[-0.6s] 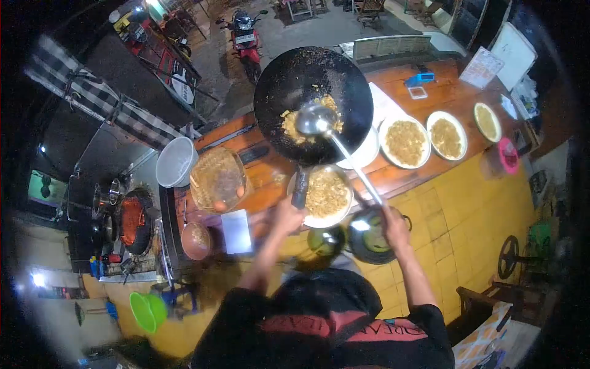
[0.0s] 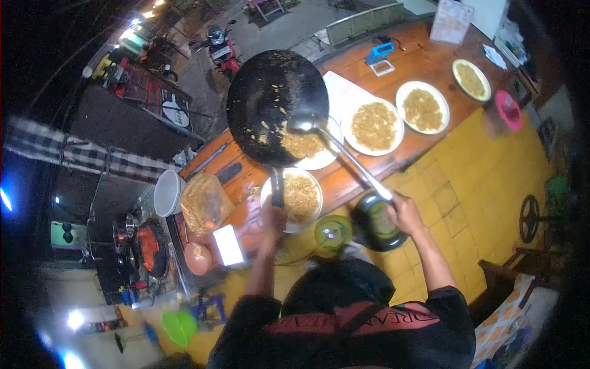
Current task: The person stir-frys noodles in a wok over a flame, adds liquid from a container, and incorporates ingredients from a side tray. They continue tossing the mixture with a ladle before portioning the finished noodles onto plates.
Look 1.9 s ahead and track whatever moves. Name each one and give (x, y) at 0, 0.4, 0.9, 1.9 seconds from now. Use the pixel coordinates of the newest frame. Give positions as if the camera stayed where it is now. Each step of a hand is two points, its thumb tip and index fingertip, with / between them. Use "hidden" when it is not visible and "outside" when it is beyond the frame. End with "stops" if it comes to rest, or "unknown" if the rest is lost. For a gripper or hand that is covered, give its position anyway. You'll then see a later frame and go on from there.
black wok: (277, 108) (280, 102) (289, 103) (277, 100)
long metal ladle: (339, 150) (351, 151) (341, 149) (321, 147)
portion of fried noodles: (301, 142) (315, 142) stops
left hand: (287, 203)/(278, 199) (277, 203)/(271, 196) stops
right hand: (387, 204)/(385, 183) (394, 202)/(392, 183) (379, 210)/(379, 190) (366, 206)/(366, 186)

